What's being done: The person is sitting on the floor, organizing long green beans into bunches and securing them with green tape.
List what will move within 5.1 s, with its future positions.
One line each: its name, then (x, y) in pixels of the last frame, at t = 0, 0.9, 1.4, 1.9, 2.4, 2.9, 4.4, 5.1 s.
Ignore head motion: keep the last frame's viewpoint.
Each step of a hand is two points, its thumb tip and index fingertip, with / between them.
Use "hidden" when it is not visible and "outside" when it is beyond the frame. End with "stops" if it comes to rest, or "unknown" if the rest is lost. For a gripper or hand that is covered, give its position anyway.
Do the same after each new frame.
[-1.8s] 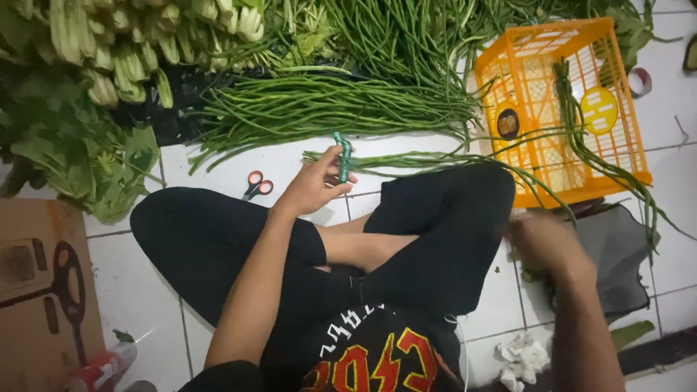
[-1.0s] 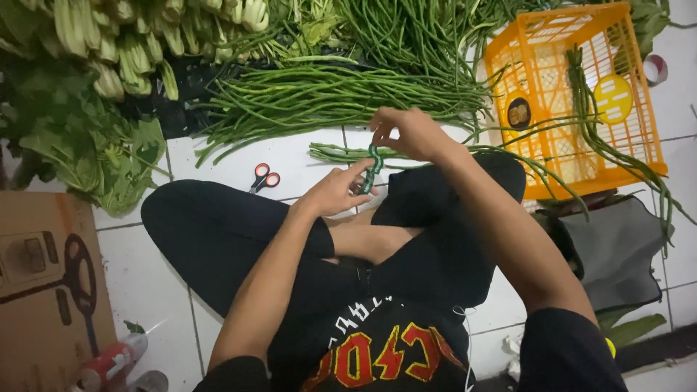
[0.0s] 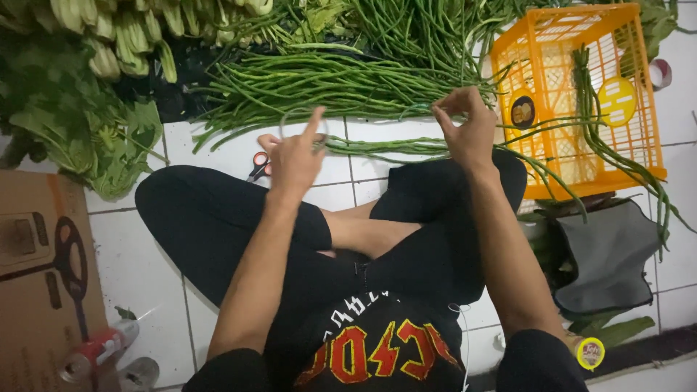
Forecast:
bunch of long green beans: (412, 146) (398, 148) (419, 152) (405, 156) (360, 162) (344, 162) stops
roll of green tape: (303, 131) (291, 166) stops
strip of green tape: (418, 109) (393, 111) (349, 116) (356, 106) (366, 93) hidden hidden hidden
left hand: (322, 149)/(324, 109) (320, 144)/(324, 133) (343, 153)/(345, 136) (366, 131)/(369, 129) (325, 112)/(330, 148) (329, 129)/(337, 135) (350, 137)/(354, 152) (350, 137)/(343, 160)
right hand: (433, 107)/(447, 103) (398, 136)/(405, 116) (350, 156)/(354, 141) (347, 150)/(353, 156) (357, 139)/(364, 102) (315, 137)/(315, 125) (327, 136)/(325, 127) (327, 130)/(327, 125)

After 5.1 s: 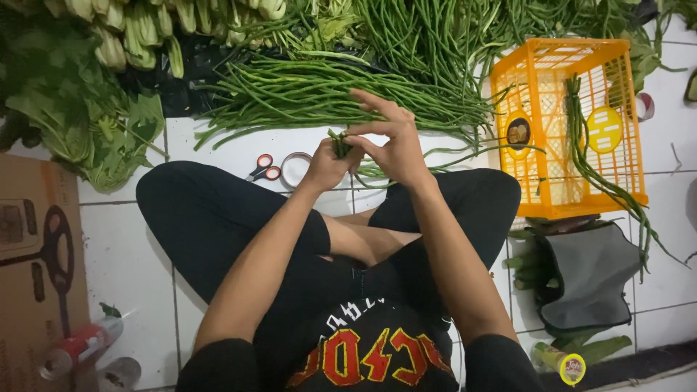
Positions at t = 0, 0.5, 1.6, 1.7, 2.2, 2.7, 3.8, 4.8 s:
bunch of long green beans: (368, 172) (363, 172) (402, 168) (406, 168) (395, 139) (373, 162) (340, 165) (344, 169)
strip of green tape: hidden hidden hidden hidden (424, 99) (403, 120) hidden (324, 139)
left hand: (363, 148)/(355, 169) (357, 152)/(354, 166) (356, 133)/(347, 153) (359, 135)/(357, 128) (283, 103)/(309, 144) (277, 103)/(302, 142) (280, 107)/(296, 150) (291, 101)/(326, 106)
right hand: (344, 139)/(344, 134) (331, 141)/(332, 132) (347, 173)/(348, 158) (353, 172)/(349, 155) (426, 143)/(417, 135) (382, 183)/(393, 138) (337, 177)/(337, 173) (322, 140)/(344, 113)

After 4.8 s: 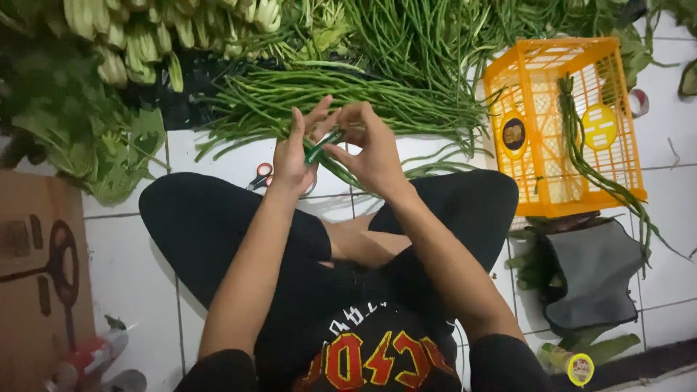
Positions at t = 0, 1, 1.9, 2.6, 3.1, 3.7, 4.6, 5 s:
bunch of long green beans: (344, 174) (333, 161) (335, 162) (336, 163) (335, 163) (335, 163) (338, 164) (349, 176)
left hand: (290, 112)/(324, 115) (302, 115)/(332, 97) (310, 117)/(341, 105) (314, 123)/(336, 98) (329, 129)/(333, 141) (320, 121)/(329, 138) (320, 123)/(324, 144) (316, 124)/(325, 146)
right hand: (322, 147)/(342, 120) (313, 157)/(328, 118) (314, 160)/(334, 114) (313, 162)/(335, 169) (312, 166)/(337, 169) (318, 170)/(336, 174) (324, 168)/(339, 176) (343, 137)/(331, 131)

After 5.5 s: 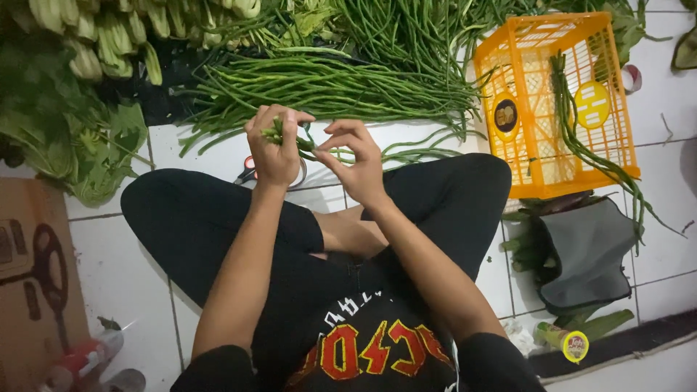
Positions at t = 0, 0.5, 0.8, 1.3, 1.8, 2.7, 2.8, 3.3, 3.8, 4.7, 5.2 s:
bunch of long green beans: (335, 160) (342, 168) (345, 170) (346, 168) (365, 172) (362, 150) (360, 152) (362, 171) (368, 177) (426, 130) (358, 149)
strip of green tape: (307, 135) (309, 149) (311, 152) (315, 146) (333, 153) (347, 109) (349, 104) (358, 78) (326, 40) (496, 58) (363, 71)
left hand: (291, 111)/(312, 123) (301, 119)/(321, 132) (304, 125)/(325, 135) (313, 125)/(328, 131) (332, 135)/(344, 137) (387, 99)/(388, 92) (374, 97)/(391, 104) (358, 105)/(346, 146) (366, 114)/(355, 155) (321, 75)/(336, 125) (360, 108)/(356, 133)
right hand: (314, 152)/(321, 147) (325, 133)/(342, 93) (321, 136)/(319, 107) (326, 135)/(325, 112) (345, 138)/(346, 101) (347, 151)/(349, 127) (344, 152)/(351, 141) (357, 142)/(362, 89) (320, 162)/(319, 80) (467, 123)/(466, 114) (349, 154)/(344, 142)

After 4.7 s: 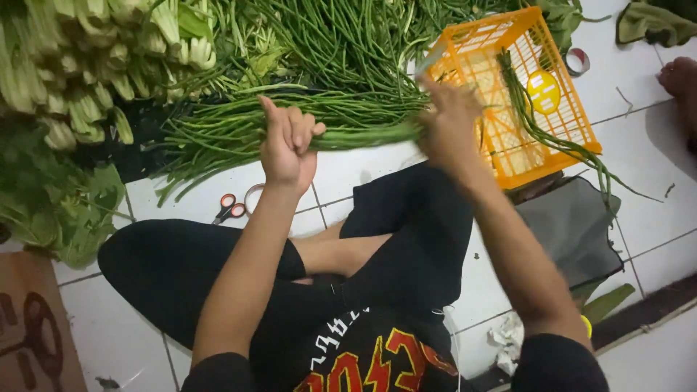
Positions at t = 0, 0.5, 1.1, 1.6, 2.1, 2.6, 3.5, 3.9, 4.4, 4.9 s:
bunch of long green beans: (370, 136) (317, 164) (316, 178) (311, 174) (316, 178) (294, 168) (298, 162) (297, 163) (295, 156) (310, 141)
strip of green tape: (425, 65) (312, 95) hidden hidden (299, 146) (284, 141) (280, 147) (281, 150) (286, 150) (313, 141)
left hand: (257, 103)/(282, 144) (306, 126)/(306, 149) (280, 133)/(294, 179) (235, 114)/(260, 154) (239, 115)/(266, 153) (241, 117)/(264, 154) (250, 119)/(280, 134) (261, 117)/(283, 140) (262, 117)/(279, 145) (294, 149)/(297, 150)
right hand: (413, 125)/(411, 118) (313, 170)/(307, 160) (307, 189)/(305, 184) (313, 161)/(319, 122) (297, 148)/(320, 117) (276, 155)/(300, 122) (277, 160)/(293, 132) (273, 159)/(288, 122) (281, 162)/(299, 166) (300, 144)/(311, 167)

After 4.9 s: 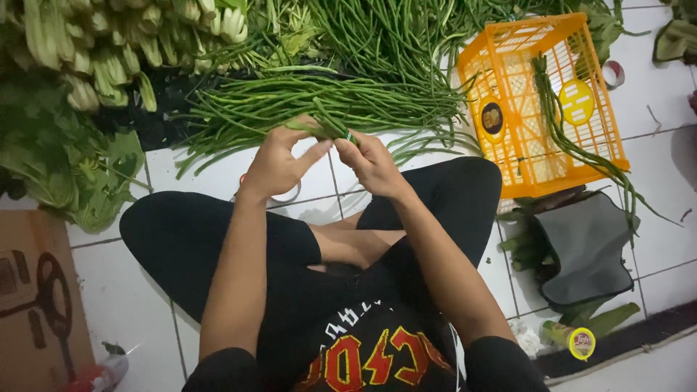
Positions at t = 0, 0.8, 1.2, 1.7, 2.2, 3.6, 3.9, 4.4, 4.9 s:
bunch of long green beans: (346, 135) (355, 148) (354, 142) (351, 137) (385, 130) outside outside (593, 161) (577, 160)
strip of green tape: (348, 135) (353, 131) (352, 130) (348, 130) (383, 126) hidden outside (584, 122) (547, 94)
left hand: (331, 143)/(332, 144) (340, 132)/(338, 137) (342, 133)/(336, 139) (344, 134)/(336, 138) (380, 153)/(376, 145) (523, 295)/(542, 262) (405, 233)/(410, 208) (338, 207)/(340, 188) (337, 204)/(336, 186)
right hand: (334, 137)/(343, 162) (352, 134)/(348, 153) (347, 132)/(337, 143) (339, 138)/(344, 144) (381, 132)/(369, 133) outside outside (577, 126)/(589, 122) (551, 125)/(563, 113)

